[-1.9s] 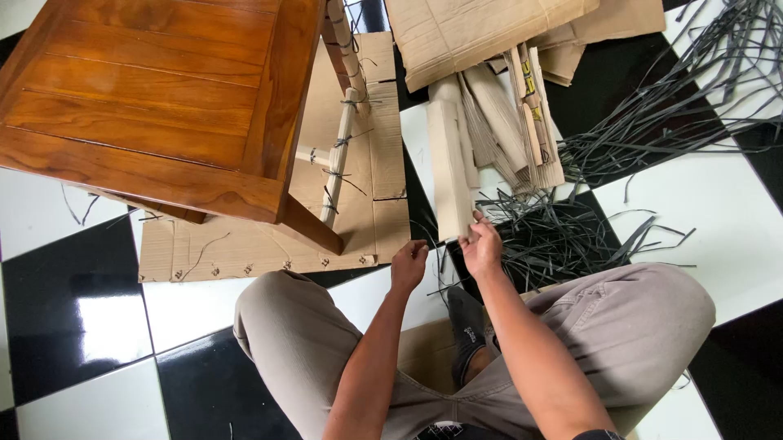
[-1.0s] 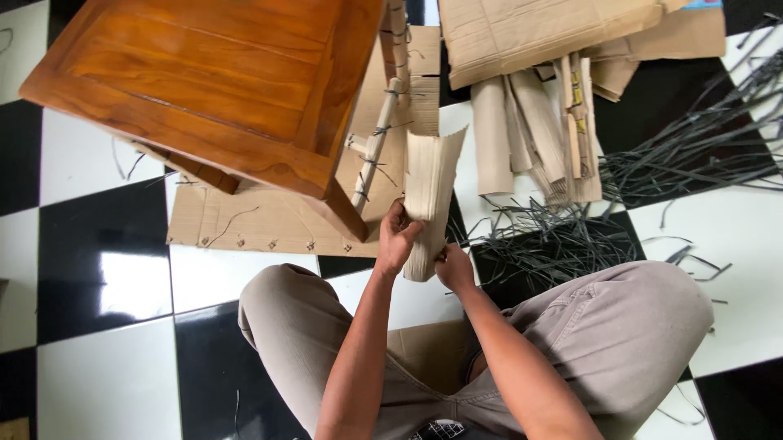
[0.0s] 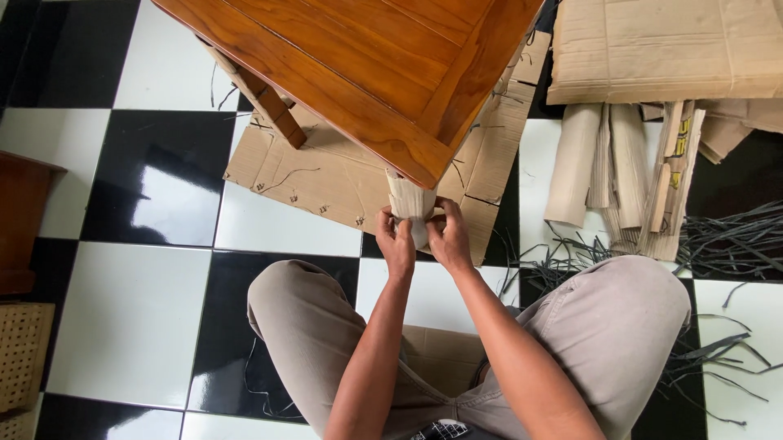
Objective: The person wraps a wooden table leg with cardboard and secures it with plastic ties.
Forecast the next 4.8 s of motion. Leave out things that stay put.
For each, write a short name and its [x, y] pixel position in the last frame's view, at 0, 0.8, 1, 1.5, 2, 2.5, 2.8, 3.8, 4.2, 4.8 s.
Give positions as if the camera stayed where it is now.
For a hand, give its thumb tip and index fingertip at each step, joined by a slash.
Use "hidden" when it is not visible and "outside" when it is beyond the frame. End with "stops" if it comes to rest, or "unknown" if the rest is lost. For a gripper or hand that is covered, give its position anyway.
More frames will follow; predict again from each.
curled cardboard sheet: [411, 203] [406, 193] [411, 187] [411, 187] [411, 187] [411, 187] [411, 187] [411, 187] [411, 187] [410, 176]
black plastic tie: hidden hidden hidden hidden [489, 248] [471, 233] [460, 223] [439, 228] [427, 240] [510, 165]
left hand: [411, 225]/[406, 212] [404, 218]/[385, 192] [403, 224]/[382, 203] [458, 241]/[456, 237] [470, 250]/[469, 245] [471, 220]/[471, 227] [440, 207]/[444, 222] [425, 214]/[437, 222] [403, 216]/[412, 218] [436, 192]/[386, 149]
right hand: [432, 223]/[433, 202] [423, 213]/[435, 190] [431, 218]/[441, 200] [480, 265]/[490, 255] [494, 268]/[493, 259] [478, 234]/[476, 230] [482, 229]/[484, 240] [447, 224]/[441, 232] [438, 247]/[437, 252] [512, 166]/[509, 173]

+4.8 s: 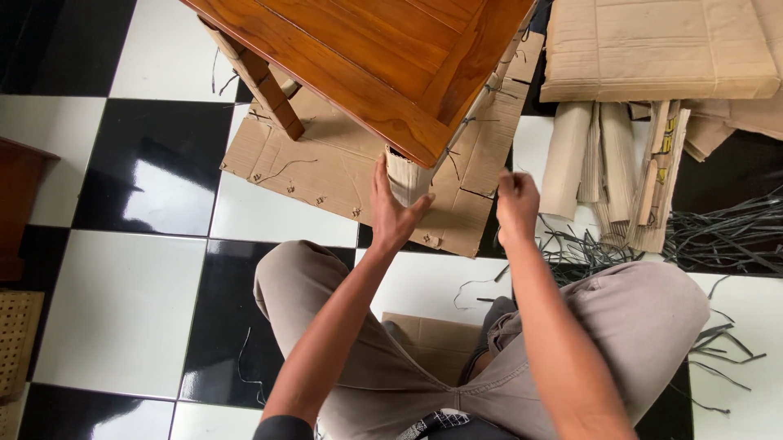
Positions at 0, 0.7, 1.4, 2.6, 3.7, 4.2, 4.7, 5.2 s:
black plastic tie: [505, 171] hidden hidden [395, 170] [411, 178] [410, 191] [409, 189] [404, 185]
left hand: [432, 195]/[384, 152] [433, 174]/[403, 147] [414, 193]/[399, 142] [388, 169]/[388, 170] [410, 179]/[408, 177] [409, 189]/[408, 192] [416, 195]/[412, 196] [419, 201]/[415, 196]
right hand: [506, 173]/[504, 179] [440, 158]/[437, 162] [390, 169]/[415, 157] [400, 174]/[414, 156] [418, 183]/[417, 191] [412, 209]/[415, 213] [411, 219]/[417, 223] [407, 187]/[408, 187]

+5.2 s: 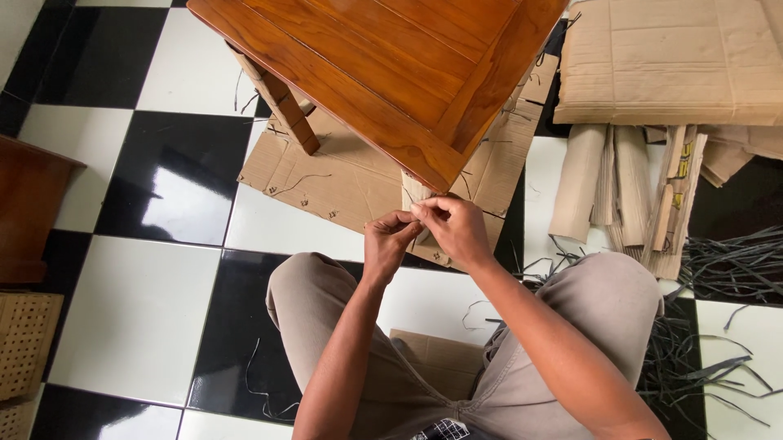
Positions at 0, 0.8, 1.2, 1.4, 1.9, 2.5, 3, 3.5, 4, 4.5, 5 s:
left hand: [427, 223]/[423, 219] [418, 224]/[412, 213] [416, 212]/[416, 211] [417, 215]/[417, 214] [418, 213]/[418, 218] [420, 210]/[421, 211] [417, 211]/[418, 215] [418, 208]/[417, 215] [416, 207]/[417, 205] [418, 211]/[416, 206] [426, 221]/[421, 211]
right hand: [416, 210]/[417, 209] [421, 211]/[420, 214] [418, 218]/[417, 221] [412, 223]/[412, 228] [433, 225]/[435, 228] [429, 229]/[430, 229] [431, 218]/[425, 209] [428, 212]/[421, 209] [427, 214]/[425, 214] [427, 213]/[422, 210] [432, 213]/[428, 212]

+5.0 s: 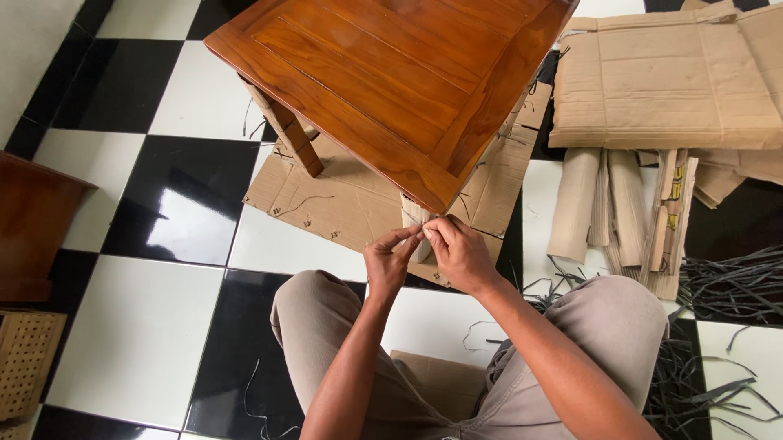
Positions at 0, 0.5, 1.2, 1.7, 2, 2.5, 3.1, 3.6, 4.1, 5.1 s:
left hand: [423, 239]/[418, 229] [409, 227]/[408, 229] [412, 227]/[415, 230] [419, 235]/[421, 240] [419, 234]/[421, 240] [420, 235]/[418, 243] [418, 228]/[421, 224] [420, 225]/[427, 224] stops
right hand: [428, 231]/[424, 230] [437, 223]/[441, 222] [440, 227]/[443, 226] [438, 220]/[441, 214] [441, 227]/[444, 226] [429, 231]/[423, 226] [434, 227]/[426, 226] [436, 229]/[430, 226] [432, 224]/[437, 227] [431, 226]/[426, 223]

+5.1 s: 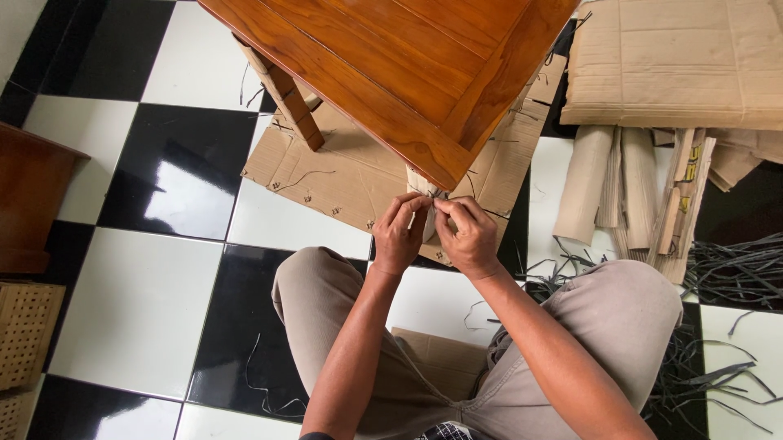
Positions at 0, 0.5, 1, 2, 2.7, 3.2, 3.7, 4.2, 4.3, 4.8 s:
black plastic tie: hidden hidden hidden hidden hidden hidden hidden [516, 282] [518, 279] [501, 241]
left hand: [425, 202]/[430, 202] [425, 202]/[423, 202] [427, 207]/[426, 201] [428, 206]/[426, 203] [419, 202]/[419, 201] [425, 217]/[425, 215] [495, 248]/[494, 247] [499, 257]/[497, 255] stops
right hand: [442, 206]/[436, 204] [438, 207]/[435, 203] [438, 207]/[433, 204] [439, 206]/[434, 205] [446, 215]/[448, 215] [465, 231]/[466, 230] [508, 274]/[510, 266] [505, 310]/[504, 286] [503, 306]/[509, 287] [501, 267]/[501, 248]

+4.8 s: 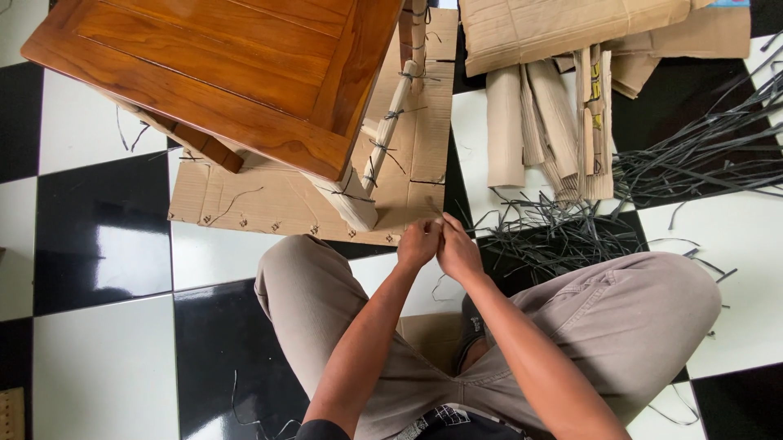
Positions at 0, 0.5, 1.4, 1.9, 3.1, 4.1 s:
black plastic tie: [437, 213] [419, 235] [408, 189] [373, 178] [330, 197] [367, 216]
left hand: [441, 225]/[437, 228] [416, 207]/[421, 213] [378, 238]/[380, 233] [326, 193]/[322, 160] [325, 205]/[323, 209] [363, 214]/[364, 217]
right hand: [442, 238]/[439, 220] [429, 248]/[423, 245] [411, 191]/[407, 195] [381, 178]/[377, 178] [379, 193]/[381, 186] [373, 220]/[371, 225]

